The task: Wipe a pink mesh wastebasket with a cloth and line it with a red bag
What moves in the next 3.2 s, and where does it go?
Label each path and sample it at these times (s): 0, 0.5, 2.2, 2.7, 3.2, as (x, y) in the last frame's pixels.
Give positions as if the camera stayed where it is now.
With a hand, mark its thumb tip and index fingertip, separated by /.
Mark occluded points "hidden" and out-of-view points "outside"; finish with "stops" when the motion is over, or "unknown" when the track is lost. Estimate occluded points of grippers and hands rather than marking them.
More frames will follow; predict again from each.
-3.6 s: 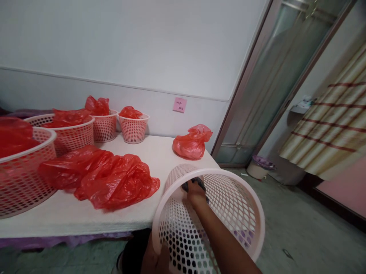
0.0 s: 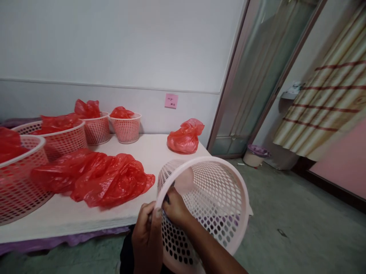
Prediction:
dark blue-grey cloth: (169, 194) hidden (184, 206) (180, 189) (179, 210)
left hand: (159, 210)/(162, 204) (153, 206)/(156, 200) (169, 229)/(165, 223) (162, 240)/(161, 224) (161, 234)/(159, 218)

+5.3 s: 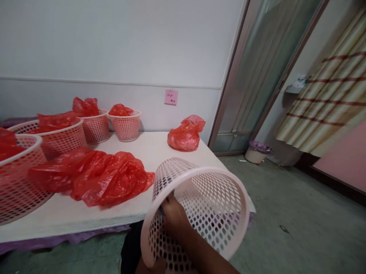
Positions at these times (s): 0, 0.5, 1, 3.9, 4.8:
pink mesh wastebasket: (194, 215) (202, 216) (198, 214) hidden (191, 204)
dark blue-grey cloth: (165, 195) (174, 207) (175, 220) (187, 227) (167, 213)
left hand: (160, 234)/(160, 226) (165, 248)/(163, 229) (159, 241)/(162, 228) unknown
right hand: (162, 211)/(158, 194) (169, 217)/(165, 202) (180, 255)/(173, 240) (198, 252)/(189, 249) (171, 271)/(161, 234)

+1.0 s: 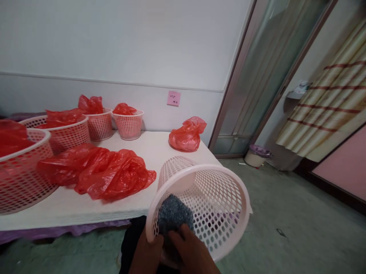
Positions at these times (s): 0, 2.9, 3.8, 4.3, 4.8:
pink mesh wastebasket: (197, 211) hidden (191, 201) (195, 210) (198, 216)
dark blue-grey cloth: (175, 216) (186, 223) (167, 208) (176, 209) (183, 193)
right hand: (179, 248)/(172, 234) (196, 247)/(187, 244) (170, 261)/(161, 227) (181, 229)/(171, 210) (178, 195)/(175, 185)

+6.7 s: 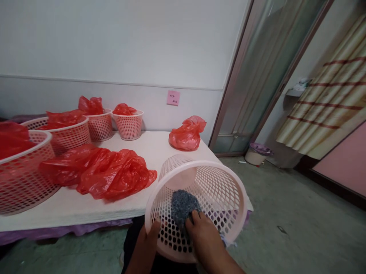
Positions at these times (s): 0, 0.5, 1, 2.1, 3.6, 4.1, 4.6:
pink mesh wastebasket: (195, 209) (201, 212) (202, 212) (195, 203) (210, 215) (212, 216) (209, 214)
dark blue-grey cloth: (185, 208) (181, 201) hidden (187, 219) (188, 191) (184, 200) (188, 221)
left hand: (159, 215)/(162, 215) (164, 224)/(164, 214) (164, 226)/(164, 215) (161, 197)/(161, 192) (175, 222)/(175, 216) (167, 215)/(170, 207) (163, 206)/(167, 200)
right hand: (191, 231)/(185, 227) (184, 207)/(179, 200) unknown

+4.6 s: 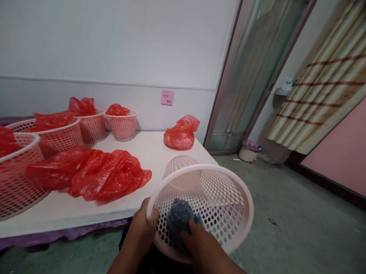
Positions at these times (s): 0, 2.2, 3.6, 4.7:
pink mesh wastebasket: (200, 209) (194, 211) (189, 202) (198, 212)
dark blue-grey cloth: (181, 218) (172, 209) (172, 214) (170, 197)
left hand: (156, 204)/(159, 198) (154, 226)/(158, 224) (156, 201)/(158, 201) (161, 229)/(159, 214)
right hand: (190, 242)/(182, 234) (185, 230)/(178, 226) (176, 244)/(170, 231) (171, 205)/(167, 193)

